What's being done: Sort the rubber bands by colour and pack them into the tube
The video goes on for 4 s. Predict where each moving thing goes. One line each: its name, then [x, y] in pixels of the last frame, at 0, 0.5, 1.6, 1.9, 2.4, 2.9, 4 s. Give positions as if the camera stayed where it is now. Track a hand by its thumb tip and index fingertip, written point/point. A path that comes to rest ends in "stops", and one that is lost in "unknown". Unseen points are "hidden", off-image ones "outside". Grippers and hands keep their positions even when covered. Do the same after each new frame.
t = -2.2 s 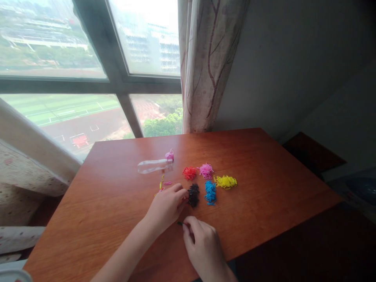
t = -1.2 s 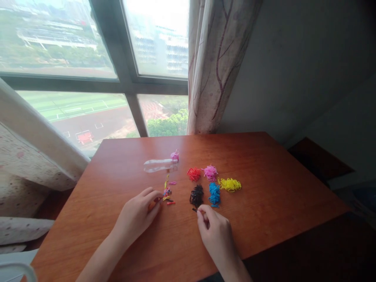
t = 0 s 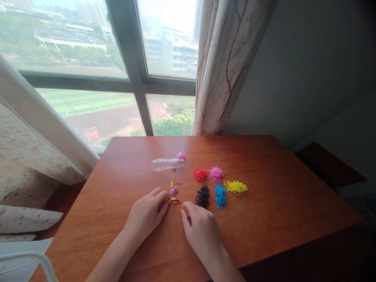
yellow rubber band: [174, 200] [173, 201] [240, 188] [251, 185] [244, 186] hidden hidden
red rubber band: [176, 203] [176, 203] [176, 203] [176, 203] [176, 204] [190, 184] hidden
left hand: [167, 200]/[168, 203] [167, 201]/[168, 204] [172, 203]/[174, 206] [172, 202]/[175, 206] [170, 202]/[174, 204] [185, 183]/[186, 186] [165, 189]/[168, 190]
right hand: [186, 211]/[182, 211] [182, 206]/[179, 204] [240, 191]/[239, 191] [254, 191]/[253, 191] [246, 189]/[245, 188] [224, 201]/[220, 198] [186, 209]/[182, 207]

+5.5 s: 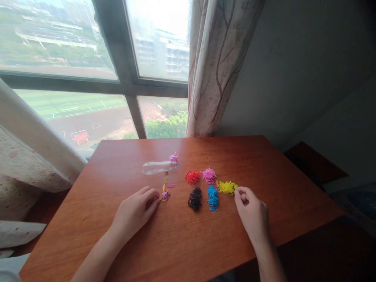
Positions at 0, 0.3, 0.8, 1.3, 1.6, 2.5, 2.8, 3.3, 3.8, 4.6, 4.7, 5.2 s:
black rubber band: hidden hidden hidden hidden [168, 194] [168, 194] [168, 193] [167, 190] [184, 197] [186, 202] [186, 202] [189, 201]
left hand: [157, 200]/[158, 202] [158, 199]/[157, 202] [157, 200]/[158, 202] [157, 200]/[159, 202] [159, 198]/[161, 198] [165, 191]/[166, 193] [168, 190]/[166, 195] [166, 189]/[167, 192] [181, 196]/[183, 201] [162, 191]/[163, 193] [156, 193]/[158, 193] [156, 197]/[159, 198]
right hand: [238, 192]/[237, 193] [217, 198]/[215, 202] [201, 205]/[198, 208] [194, 210]/[191, 215] [177, 222]/[173, 228] [174, 227]/[170, 232] [175, 227]/[170, 231] [174, 227]/[170, 232] [175, 230]/[171, 234] [178, 231]/[175, 237] [180, 228]/[174, 229] [184, 219]/[184, 203]

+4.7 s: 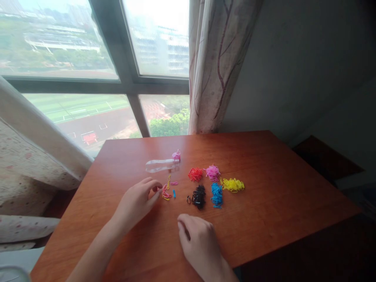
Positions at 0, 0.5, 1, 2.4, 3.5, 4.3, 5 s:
blue rubber band: [175, 193] [175, 193] [174, 194] [186, 204] hidden hidden hidden
left hand: [160, 190]/[162, 191] [159, 195]/[162, 195] [160, 197]/[163, 199] [161, 197]/[163, 199] [160, 197]/[163, 199] [162, 200]/[167, 199] [161, 201]/[164, 204]
right hand: [184, 225]/[178, 226] [188, 216]/[188, 200] [178, 201]/[177, 201] [195, 207]/[191, 210] [201, 212]/[195, 214] [174, 207]/[173, 204] [174, 205]/[171, 205]

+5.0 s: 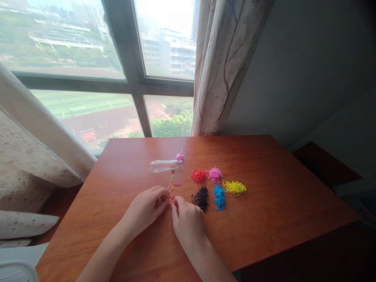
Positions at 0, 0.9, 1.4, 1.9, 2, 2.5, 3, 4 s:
yellow rubber band: [172, 202] [172, 204] [173, 205] [172, 202] [172, 203] [171, 204] [172, 203] [228, 190]
pink rubber band: [170, 197] [218, 170] hidden hidden hidden hidden hidden hidden
left hand: [165, 201]/[168, 204] [214, 176]/[215, 175] [199, 174]/[199, 174] [165, 188]/[166, 186] [164, 190]/[165, 190] [167, 185]/[170, 189] [166, 191]/[167, 194] [167, 191]/[165, 195]
right hand: [177, 206]/[174, 205] [179, 213]/[172, 213] [177, 211]/[174, 209] [176, 209]/[174, 210] [176, 209]/[174, 211] [177, 209]/[173, 211] [178, 209]/[174, 210] [230, 196]/[228, 196]

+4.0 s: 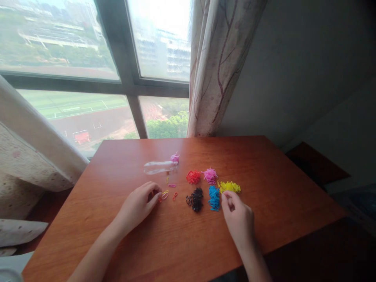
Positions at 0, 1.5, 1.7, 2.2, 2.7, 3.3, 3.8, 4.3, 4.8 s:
yellow rubber band: [165, 193] [171, 193] [192, 191] [218, 185] [230, 182] hidden hidden hidden hidden
red rubber band: hidden hidden hidden [158, 199] [158, 199] [158, 199] [158, 199] [160, 193] [188, 176]
left hand: [162, 194]/[160, 198] [165, 194]/[166, 198] [184, 192]/[186, 196] [210, 185]/[213, 188] [227, 182]/[229, 181] [161, 186]/[163, 187] [154, 200]/[156, 203] [157, 194]/[157, 198] [186, 177]/[187, 179]
right hand: [224, 196]/[223, 197] [189, 217]/[183, 219] [183, 223]/[177, 228] stops

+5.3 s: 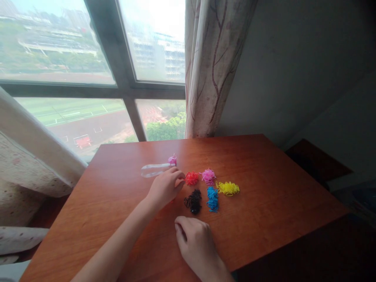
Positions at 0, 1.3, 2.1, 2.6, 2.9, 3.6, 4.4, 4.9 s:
light pink rubber band: [162, 199] [162, 199] [162, 199] [162, 199] [162, 199] [164, 199] [177, 205] [192, 195]
left hand: [182, 181]/[184, 182] [159, 196]/[158, 200] [158, 196]/[158, 200] [159, 197]/[158, 201] [160, 197]/[159, 201] [161, 198]/[160, 204] [169, 206]/[172, 210] [168, 206]/[172, 209]
right hand: [182, 227]/[176, 229] [196, 183]/[194, 184] [197, 182]/[196, 185] [196, 184]/[194, 187] [181, 208]/[178, 213] [184, 226]/[178, 230] [183, 215]/[180, 204] [197, 197]/[194, 197]

